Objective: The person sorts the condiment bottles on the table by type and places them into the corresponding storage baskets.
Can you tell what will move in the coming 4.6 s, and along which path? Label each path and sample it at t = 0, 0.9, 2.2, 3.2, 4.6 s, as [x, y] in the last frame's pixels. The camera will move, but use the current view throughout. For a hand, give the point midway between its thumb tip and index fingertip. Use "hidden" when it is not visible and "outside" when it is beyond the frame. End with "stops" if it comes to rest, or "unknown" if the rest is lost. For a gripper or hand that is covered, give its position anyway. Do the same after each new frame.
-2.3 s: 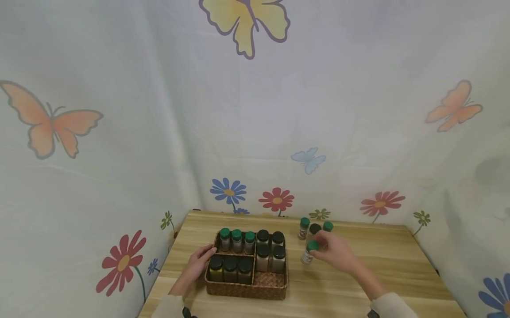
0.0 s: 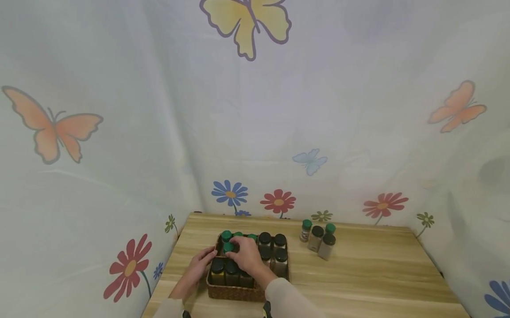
right hand: [223, 245] [224, 245] [297, 219] [296, 225] [294, 220]

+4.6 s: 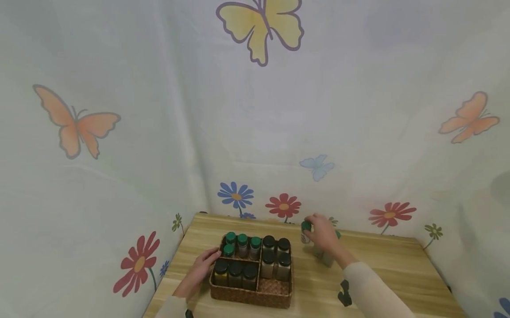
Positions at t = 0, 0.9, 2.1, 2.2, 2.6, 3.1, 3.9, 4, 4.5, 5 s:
small green-capped spice bottle: [306, 231] [254, 241] [243, 251] stops
right hand: [298, 224] [250, 232] [237, 248] [236, 248] [240, 245] [283, 224] [329, 228] [329, 228] [329, 230] [329, 233]

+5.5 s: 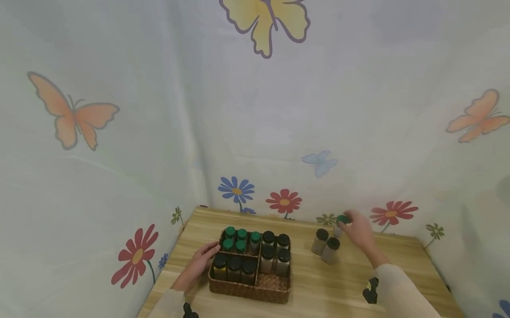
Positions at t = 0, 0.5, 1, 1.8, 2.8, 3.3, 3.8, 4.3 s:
small green-capped spice bottle: [340, 224] [295, 225] [262, 237] [256, 247] stops
right hand: [334, 217] [290, 218] [258, 230] [249, 243] [247, 245] [263, 237] [314, 228] [325, 238]

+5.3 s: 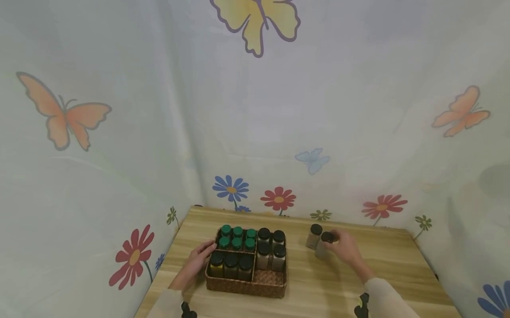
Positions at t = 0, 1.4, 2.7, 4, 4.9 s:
black-capped spice jar: [324, 244] [264, 269] [261, 272] stops
right hand: [318, 236] [259, 261] [254, 265] [304, 222] [308, 226]

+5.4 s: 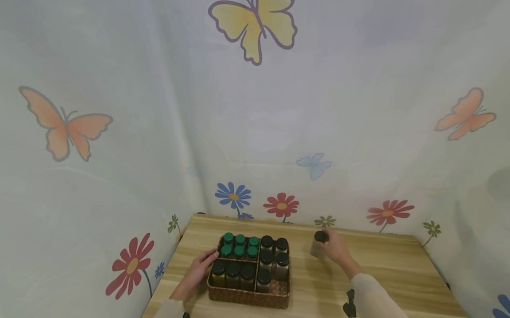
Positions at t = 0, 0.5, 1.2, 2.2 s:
black-capped spice jar: [319, 243] [318, 246] [299, 255] [283, 279]
right hand: [312, 235] [310, 239] [291, 251] [275, 270]

